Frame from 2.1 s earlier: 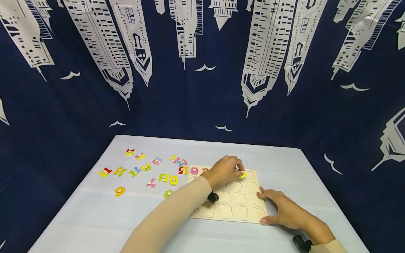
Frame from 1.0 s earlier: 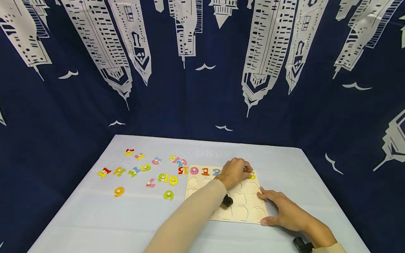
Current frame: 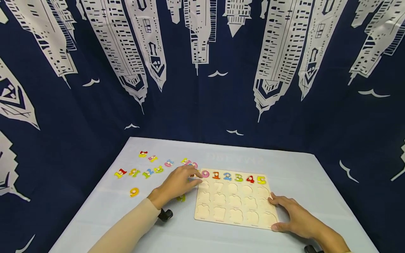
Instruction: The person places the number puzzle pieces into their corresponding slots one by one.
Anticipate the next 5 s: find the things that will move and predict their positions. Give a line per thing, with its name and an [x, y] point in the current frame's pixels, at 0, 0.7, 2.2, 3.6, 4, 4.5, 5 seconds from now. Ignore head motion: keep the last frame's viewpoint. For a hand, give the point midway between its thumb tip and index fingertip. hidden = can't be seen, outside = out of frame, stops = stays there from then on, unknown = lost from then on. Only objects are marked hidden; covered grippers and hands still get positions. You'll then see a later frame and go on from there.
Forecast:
orange number 6 puzzle piece: [134, 192] [128, 190] [157, 186] [204, 185] stops
left hand: [205, 179] [143, 189] [164, 184] [210, 183] [211, 182] [208, 184] [189, 179]

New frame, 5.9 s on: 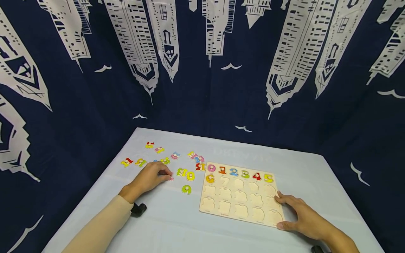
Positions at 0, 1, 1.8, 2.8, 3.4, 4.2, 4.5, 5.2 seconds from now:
pink number 7 puzzle piece: [170, 176] [182, 175] [224, 181] stops
yellow number 8 puzzle piece: [190, 176] [190, 176] [190, 176] [190, 176] [190, 176] [191, 177] [192, 177] [216, 176]
left hand: [176, 177] [189, 173] [231, 178] [229, 178] [202, 176] [198, 176] [199, 175] [223, 175]

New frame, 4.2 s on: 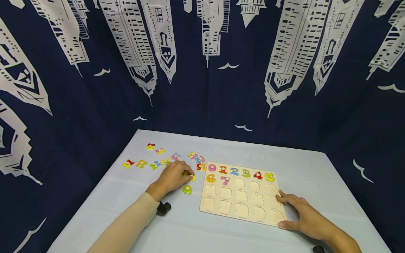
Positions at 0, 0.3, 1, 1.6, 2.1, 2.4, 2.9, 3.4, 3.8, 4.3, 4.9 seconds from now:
yellow number 8 puzzle piece: [191, 177] [192, 177] [216, 176] [238, 181] stops
green number 9 puzzle piece: [187, 190] [187, 190] [187, 190] [187, 190] [187, 190] [187, 190] [187, 190] [187, 190] [187, 190] [188, 189] [196, 184]
left hand: [198, 176] [199, 175] [223, 175] [244, 180] [248, 182] [246, 184] [242, 180] [217, 181] [196, 188] [193, 190] [202, 184]

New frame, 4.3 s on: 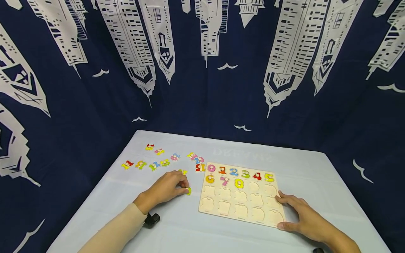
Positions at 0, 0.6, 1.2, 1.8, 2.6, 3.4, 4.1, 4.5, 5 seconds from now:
green number 9 puzzle piece: [187, 190] [195, 185] [220, 182] [249, 182] [254, 186] stops
left hand: [192, 190] [201, 185] [226, 181] [255, 180] [261, 186] [260, 187] [259, 187] [259, 188] [235, 176]

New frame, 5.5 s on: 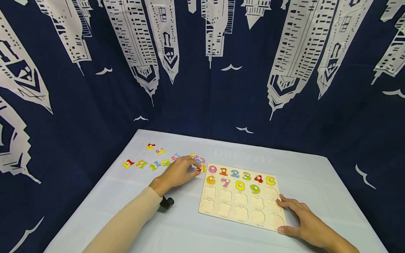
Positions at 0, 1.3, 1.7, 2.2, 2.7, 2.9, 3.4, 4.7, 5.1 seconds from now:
blue and pink number 10 puzzle piece: [176, 157] [185, 156] [208, 163] [248, 178] [268, 192] [268, 193] [272, 194] stops
left hand: [204, 170] [193, 156] [217, 164] [257, 182] [275, 194] [274, 196] [278, 194] [268, 183] [237, 170]

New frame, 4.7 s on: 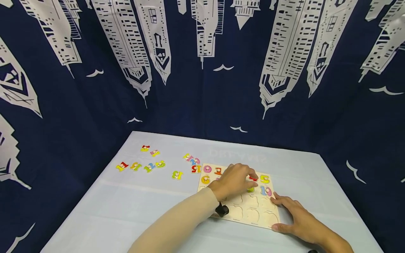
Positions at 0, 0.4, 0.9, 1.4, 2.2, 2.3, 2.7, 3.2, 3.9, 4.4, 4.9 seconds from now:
yellow and red number 11 puzzle piece: [122, 166] [122, 166] [122, 166] [122, 166] [122, 166] [122, 167] [126, 168] [142, 161] [183, 177] [203, 189] [205, 191]
left hand: [261, 182] [231, 169] [176, 163] [134, 166] [130, 167] [130, 168] [133, 167] [150, 161] [191, 177] [211, 188] [213, 192]

